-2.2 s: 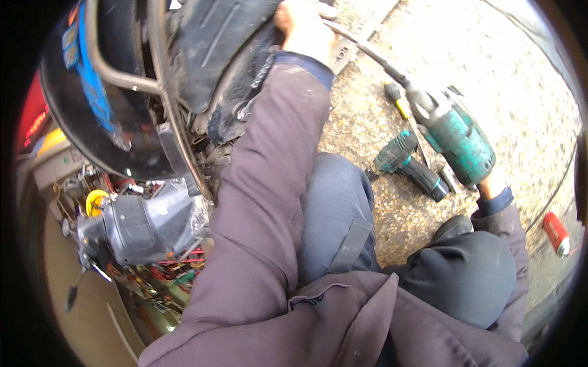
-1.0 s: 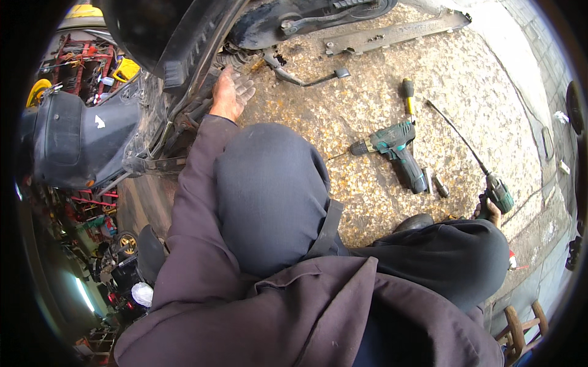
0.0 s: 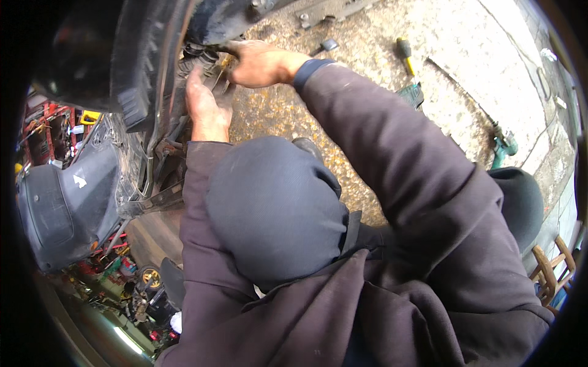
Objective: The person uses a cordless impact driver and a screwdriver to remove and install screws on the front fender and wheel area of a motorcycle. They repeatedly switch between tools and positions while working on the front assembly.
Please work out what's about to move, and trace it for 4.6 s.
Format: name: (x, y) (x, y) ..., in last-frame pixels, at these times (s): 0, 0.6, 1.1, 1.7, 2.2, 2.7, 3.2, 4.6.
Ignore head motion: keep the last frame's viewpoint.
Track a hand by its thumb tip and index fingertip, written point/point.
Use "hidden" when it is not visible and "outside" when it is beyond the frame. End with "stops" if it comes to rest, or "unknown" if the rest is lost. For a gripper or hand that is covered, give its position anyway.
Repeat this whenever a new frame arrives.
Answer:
ribbed rubber air duct hose: (195, 64) (199, 59) (215, 65) (208, 53) (209, 49) (209, 48) (213, 45) (213, 40)
left hand: (195, 67)/(209, 62) (172, 68)/(200, 54) (181, 66)/(202, 57) (171, 62)/(197, 49) (167, 59)/(191, 42) (163, 54)/(193, 43) (168, 54)/(193, 41) (169, 55)/(190, 42)
right hand: (232, 71)/(228, 52) (203, 96)/(190, 61) (209, 94)/(200, 65) (198, 92)/(194, 59) (196, 88)/(196, 61) (194, 90)/(197, 60) (217, 83)/(205, 56) (214, 88)/(204, 58)

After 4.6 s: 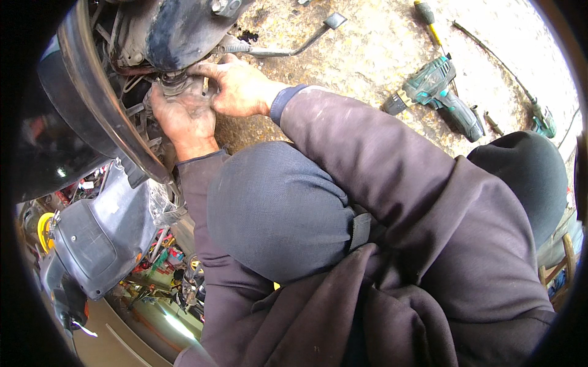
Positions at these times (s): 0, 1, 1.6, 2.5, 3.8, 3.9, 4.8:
yellow and black screwdriver: (435, 33) (435, 33) (435, 33) (435, 33) outside outside (270, 53)
ribbed rubber air duct hose: (173, 83) (172, 82) (172, 83) (173, 82) (187, 86) (188, 85) (179, 77)
left hand: (153, 83)/(172, 59) (152, 78)/(178, 54) (155, 77)/(169, 58) (152, 77)/(169, 58) (166, 88)/(181, 71) (166, 88)/(181, 71) (155, 83)/(165, 65)
right hand: (213, 100)/(194, 71) (214, 105)/(192, 77) (215, 104)/(190, 78) (277, 67)/(281, 61) outside outside (288, 54)/(303, 42)

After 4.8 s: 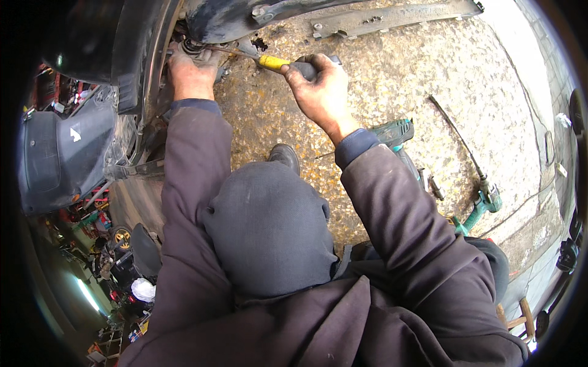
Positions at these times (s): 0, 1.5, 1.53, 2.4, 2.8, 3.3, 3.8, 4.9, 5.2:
yellow and black screwdriver: (273, 63) (282, 48) (279, 46) hidden hidden hidden hidden hidden (293, 11)
ribbed rubber air duct hose: (193, 49) (203, 50) (206, 49) hidden hidden hidden hidden hidden hidden
left hand: (173, 42)/(188, 33) (186, 42)/(202, 34) (187, 42)/(203, 34) (290, 91)/(301, 92) (298, 146)/(308, 150) (311, 170)/(321, 174) (311, 179)/(321, 184) (267, 69)/(280, 67) (222, 61)/(235, 57)
right hand: (284, 71)/(300, 67) (297, 57)/(309, 42) (296, 55)/(307, 41) (341, 34)/(358, 3) (367, 54)/(400, 25) (381, 58)/(417, 28) (385, 59)/(421, 27) (318, 21)/outside (299, 16)/(320, 7)

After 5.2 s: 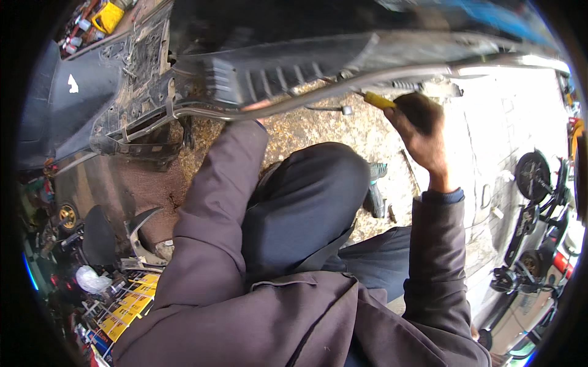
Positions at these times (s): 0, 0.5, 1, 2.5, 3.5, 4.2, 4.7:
yellow and black screwdriver: (378, 101) (376, 110) (355, 106) (349, 108) (346, 109) (348, 111) (340, 108)
left hand: (260, 76)/(270, 76) (243, 38)/(258, 35) (236, 37)/(246, 35) (249, 36)/(265, 43) stops
right hand: (385, 112)/(393, 108) (389, 113)/(392, 116) (368, 108)/(373, 106) (356, 117)/(363, 111) (352, 114)/(361, 111) (356, 120)/(359, 119) (345, 118)/(350, 115)

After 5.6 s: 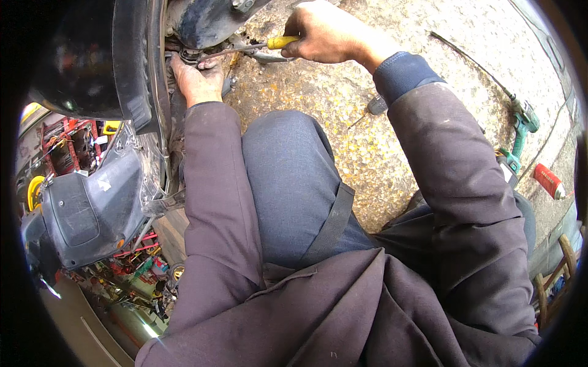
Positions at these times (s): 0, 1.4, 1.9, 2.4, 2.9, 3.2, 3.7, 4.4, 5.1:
yellow and black screwdriver: (280, 42) (262, 42) (248, 63) (225, 53) (227, 48) (230, 46) (248, 25) (303, 23) (340, 27)
left hand: (174, 51)/(187, 44) (171, 52)/(189, 45) (172, 51)/(186, 45) (169, 61)/(192, 50) (170, 60)/(193, 52) (168, 62)/(195, 52) (172, 59)/(196, 53) (184, 54)/(207, 51) (165, 67)/(184, 47)
right hand: (284, 56)/(296, 41) (271, 49)/(275, 36) (257, 70)/(275, 69) (236, 52)/(245, 59) (244, 41)/(253, 54) (242, 33)/(256, 47) (262, 21)/(277, 23) (335, 1)/(347, 3) (338, 27)/(359, 25)

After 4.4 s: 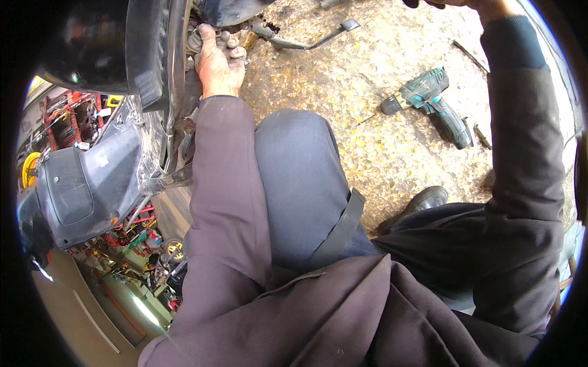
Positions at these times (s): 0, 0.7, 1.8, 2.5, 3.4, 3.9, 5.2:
yellow and black screwdriver: (327, 13) (365, 21) (325, 51) (318, 54) (310, 61) (309, 62) (432, 147)
ribbed rubber air duct hose: (198, 42) (195, 44) (202, 35) (189, 43) (187, 44) (186, 45) (196, 43)
left hand: (194, 32)/(219, 31) (174, 44)/(195, 25) (192, 41)/(218, 39) (206, 38)/(216, 35) (200, 38)/(210, 35) (199, 37)/(211, 33) (225, 41)/(230, 34)
right hand: outside (363, 21)/(385, 22) (328, 48)/(342, 44) (324, 52)/(340, 47) (312, 54)/(321, 52) (308, 56)/(318, 54) (452, 145)/(455, 133)

